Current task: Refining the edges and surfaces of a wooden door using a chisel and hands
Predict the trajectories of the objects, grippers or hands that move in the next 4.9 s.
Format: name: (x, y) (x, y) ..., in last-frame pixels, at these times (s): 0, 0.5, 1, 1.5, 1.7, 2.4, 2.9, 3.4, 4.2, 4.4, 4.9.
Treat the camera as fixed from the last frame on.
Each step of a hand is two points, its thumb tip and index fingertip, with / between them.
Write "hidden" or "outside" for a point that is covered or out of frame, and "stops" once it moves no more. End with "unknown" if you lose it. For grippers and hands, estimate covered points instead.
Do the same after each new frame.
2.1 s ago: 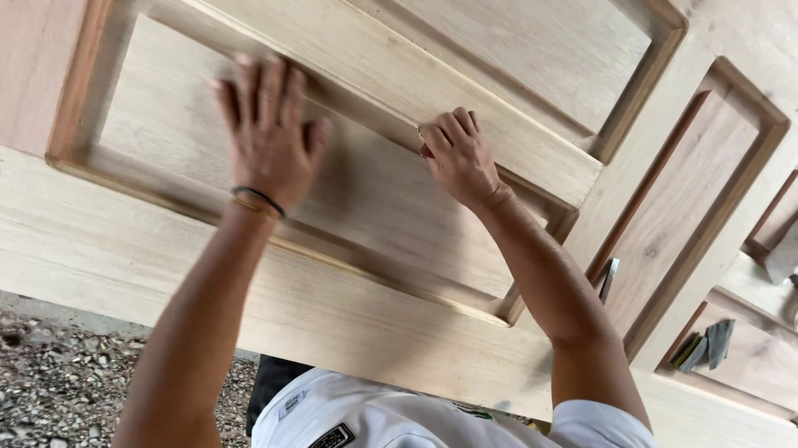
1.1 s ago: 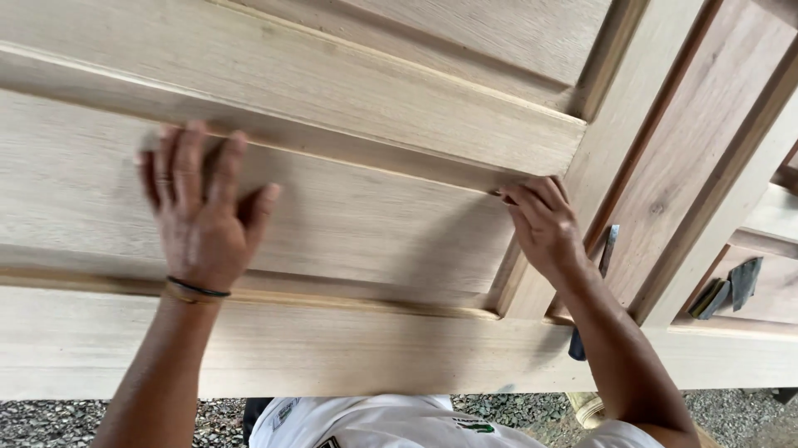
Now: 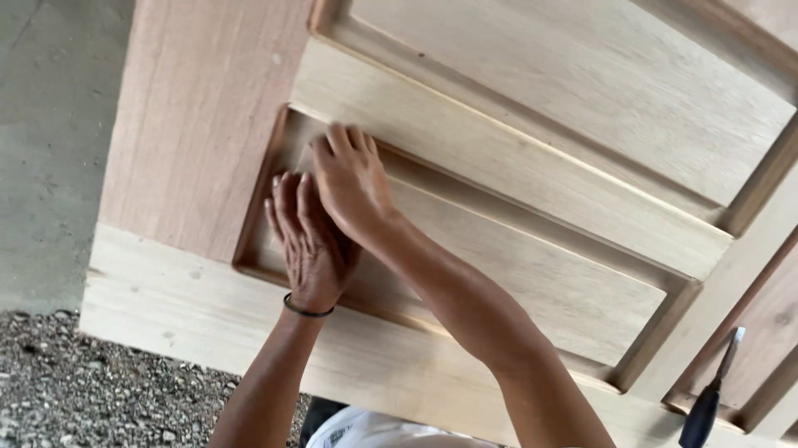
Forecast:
folded dark red sandpaper: hidden hidden hidden hidden hidden hidden hidden (444, 222) (631, 282) (643, 313) (671, 385)
left hand: (357, 233)/(302, 173) (358, 231)/(300, 177) (391, 235)/(387, 185) (573, 277)/(579, 256) (548, 257)/(544, 244) (241, 195)/(223, 175) (262, 171)/(260, 157) (277, 190)/(278, 147) (371, 185)/(371, 167) (505, 247)/(505, 222) (694, 292)/(710, 290)
right hand: (327, 162)/(328, 158) (324, 128)/(319, 141) (567, 256)/(559, 248) (593, 262)/(586, 258) (663, 292)/(655, 285) (323, 150)/(321, 152) (460, 211)/(459, 206) (435, 216)/(437, 202) (642, 287)/(637, 276) (622, 289)/(607, 270) (700, 398)/(725, 385)

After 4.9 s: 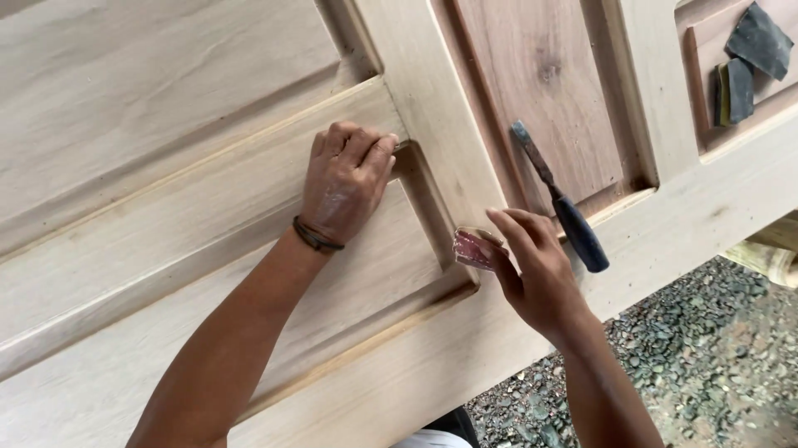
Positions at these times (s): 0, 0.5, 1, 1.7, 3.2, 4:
chisel with dark blue handle: (557, 197) (560, 192) (549, 186) (569, 182) stops
folded dark red sandpaper: (474, 249) (489, 249) (489, 249) (489, 249) (460, 348) (305, 348)
left hand: (391, 156)/(393, 142) (374, 145)/(365, 147) (459, 265)/(426, 221) (437, 357)/(440, 313) (457, 339)/(459, 317) (308, 347)/(311, 335)
right hand: (489, 246)/(492, 214) (553, 229)/(584, 194) (545, 219)/(564, 192) (510, 255)/(526, 220) (476, 334)/(469, 322) (563, 227)/(586, 197)

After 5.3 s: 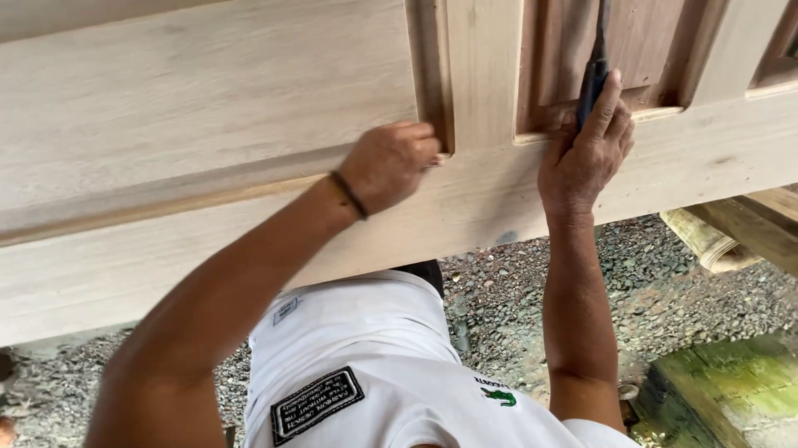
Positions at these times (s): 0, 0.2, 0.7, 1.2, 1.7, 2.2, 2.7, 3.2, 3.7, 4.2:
chisel with dark blue handle: (598, 56) (603, 57) (597, 55) (590, 66) (570, 66) stops
folded dark red sandpaper: (435, 161) (352, 177) (224, 205) (162, 219) (183, 209) (191, 199) (81, 213) (49, 241) outside outside
left hand: (431, 158)/(418, 170) (355, 170)/(354, 177) (237, 193)/(242, 198) (174, 210)/(179, 217) (194, 199)/(197, 200) (169, 193)/(178, 202) (65, 217)/(78, 220) outside outside outside
right hand: (575, 119)/(621, 79) (577, 121)/(622, 79) (572, 114)/(612, 80) (563, 122)/(611, 91) (138, 232)/(113, 205) (183, 209)/(178, 205) (68, 232)/(82, 226) (27, 255)/(47, 246) outside outside

